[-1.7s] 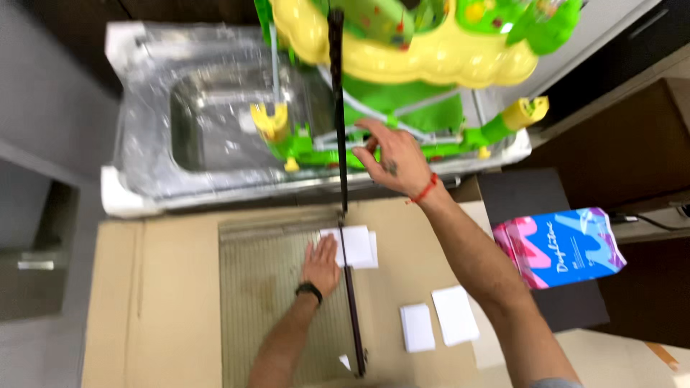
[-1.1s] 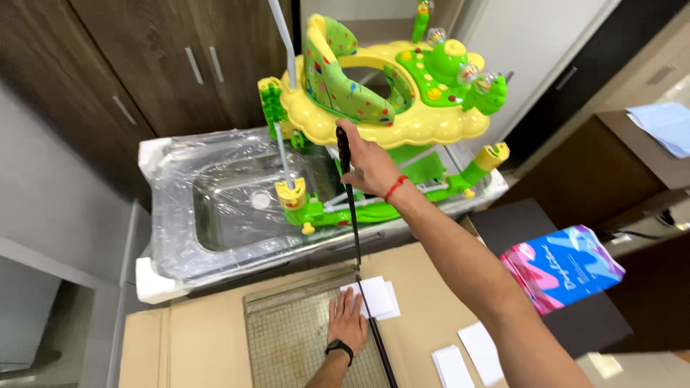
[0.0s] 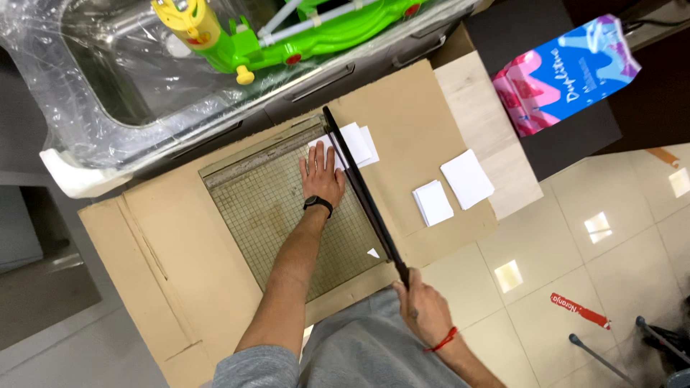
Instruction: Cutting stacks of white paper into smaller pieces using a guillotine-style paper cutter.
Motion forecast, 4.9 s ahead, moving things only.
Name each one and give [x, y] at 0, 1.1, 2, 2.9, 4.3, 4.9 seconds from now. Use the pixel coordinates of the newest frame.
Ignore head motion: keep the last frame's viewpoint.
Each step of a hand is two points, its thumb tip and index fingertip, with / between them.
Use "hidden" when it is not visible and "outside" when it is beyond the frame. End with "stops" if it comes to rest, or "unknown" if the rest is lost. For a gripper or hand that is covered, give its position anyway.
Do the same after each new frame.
black guillotine cutter blade arm: [368, 202] [394, 187] outside [329, 98] stops
small batch of white paper sheets: [332, 149] [332, 145] [326, 154] [353, 144] [366, 144] [366, 144]
left hand: [340, 168]/[331, 145] [336, 166]/[328, 143] [323, 166]/[315, 145] [328, 170]/[321, 153] [377, 220]/[363, 204] [425, 258]/[420, 249]
right hand: [398, 283]/[406, 273] [420, 241]/[432, 231] outside [364, 147]/[365, 149] [477, 241]/[483, 236] [462, 193]/[485, 164]

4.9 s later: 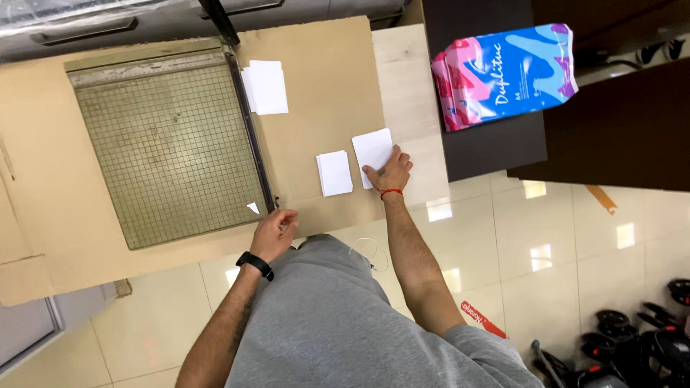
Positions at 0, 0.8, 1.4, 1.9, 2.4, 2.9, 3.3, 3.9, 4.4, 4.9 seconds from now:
thick stack of white paper: [375, 156] [379, 155] [329, 171] [208, 205] [171, 199] [171, 195] [171, 192] [64, 220] [72, 211] [56, 216]
left hand: [296, 222]/[296, 212] [305, 222]/[303, 215] [304, 215]/[286, 193] [191, 212]/[194, 202] [171, 203]/[173, 194] [175, 200]/[177, 191] [176, 200]/[176, 191] [88, 233]/[92, 229] [90, 221]/[96, 217] [46, 274]/[57, 273]
right hand: [363, 169]/[395, 146] [368, 168]/[395, 155] [336, 177]/[344, 166] [230, 193]/[212, 195] [187, 196]/[180, 184] [188, 195]/[181, 188] [190, 195]/[183, 189] [125, 224]/[124, 214] [133, 242]/[136, 234] [101, 249]/[87, 222]

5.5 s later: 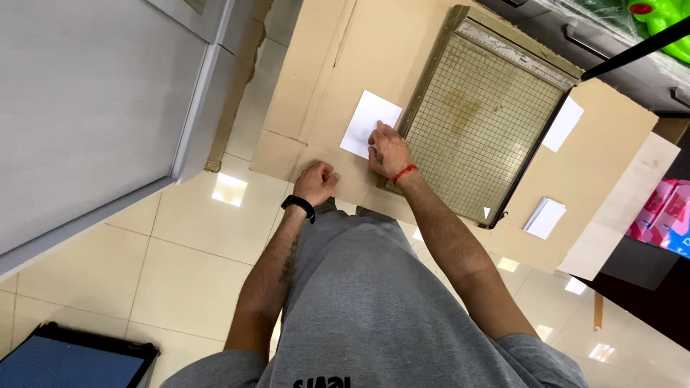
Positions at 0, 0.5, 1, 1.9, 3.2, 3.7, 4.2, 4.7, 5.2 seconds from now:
small batch of white paper sheets: hidden [332, 152] [305, 151] [323, 141] [309, 148] [355, 136] [425, 163] [452, 178] [444, 172]
left hand: [338, 176]/[331, 171] [331, 133]/[351, 134] [316, 144]/[322, 131] [323, 135]/[337, 128] [313, 142]/[314, 128] [354, 130]/[358, 116] [422, 183]/[429, 166] [426, 176]/[438, 164] [429, 163]/[439, 159]
right hand: [367, 151]/[371, 141] [342, 179]/[341, 171] [355, 161]/[362, 134] [347, 161]/[343, 154] [355, 150]/[359, 133] [377, 160]/[378, 156] [453, 181]/[468, 166] [465, 188]/[472, 182] [461, 180]/[468, 170]

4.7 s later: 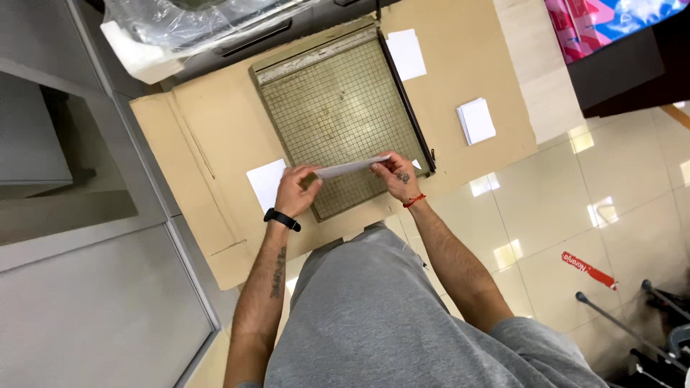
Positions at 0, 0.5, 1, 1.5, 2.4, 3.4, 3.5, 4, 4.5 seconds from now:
small batch of white paper sheets: [351, 167] [349, 165] [349, 164] [367, 162] [396, 137] [392, 62] stops
left hand: [328, 185]/[330, 168] [332, 170]/[337, 161] [333, 168]/[337, 159] [350, 165]/[351, 163] [381, 142]/[378, 150] [383, 75]/[373, 57] stops
right hand: [370, 164]/[370, 155] [366, 159]/[363, 148] [368, 157]/[364, 151] [390, 155]/[388, 150] [421, 131]/[420, 132] [407, 68]/[408, 71] [403, 73]/[404, 76] stops

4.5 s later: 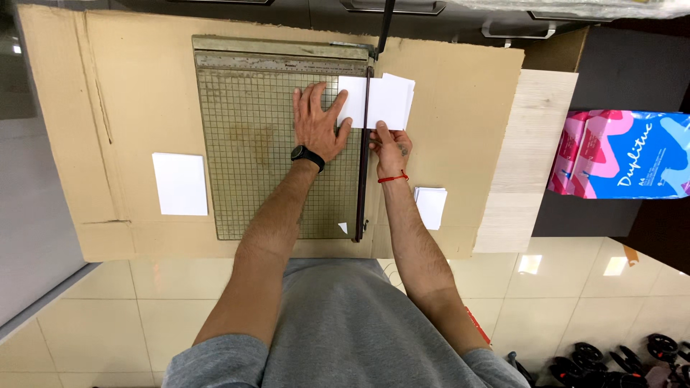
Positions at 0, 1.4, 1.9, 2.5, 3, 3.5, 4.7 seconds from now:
black guillotine cutter blade arm: [386, 25] [386, 25] outside [392, 173] [385, 164] [382, 153] outside
small batch of white paper sheets: [371, 102] [369, 98] [365, 95] [367, 100] [372, 102] [367, 104] [363, 90]
left hand: [351, 116]/[345, 92] [353, 114]/[357, 88] [352, 113]/[356, 79] [351, 121]/[358, 92] [359, 121]/[365, 92] [355, 122]/[364, 97] [361, 110]/[365, 78]
right hand: [379, 122]/[381, 126] outside outside [355, 279]/[377, 298] [365, 277]/[373, 278] [360, 256]/[365, 259] outside

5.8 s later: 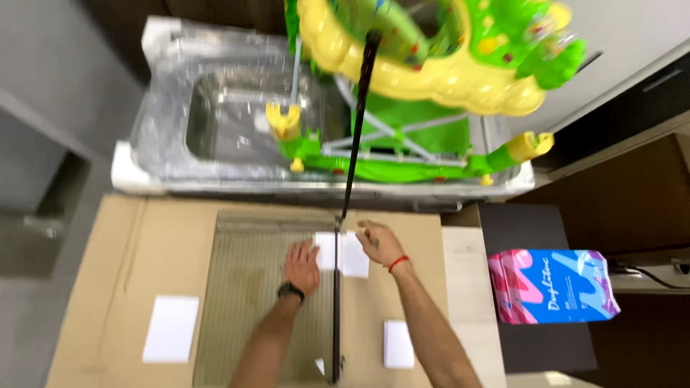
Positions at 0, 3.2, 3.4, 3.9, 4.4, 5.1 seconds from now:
small batch of white paper sheets: [329, 251] [368, 248] stops
left hand: [318, 260]/[320, 245] outside outside outside outside outside/[125, 361]
right hand: [356, 230]/[357, 219] [391, 335]/[393, 336] [331, 345]/[332, 343] [177, 378]/[178, 366] [163, 373]/[167, 347] [159, 364]/[154, 348]

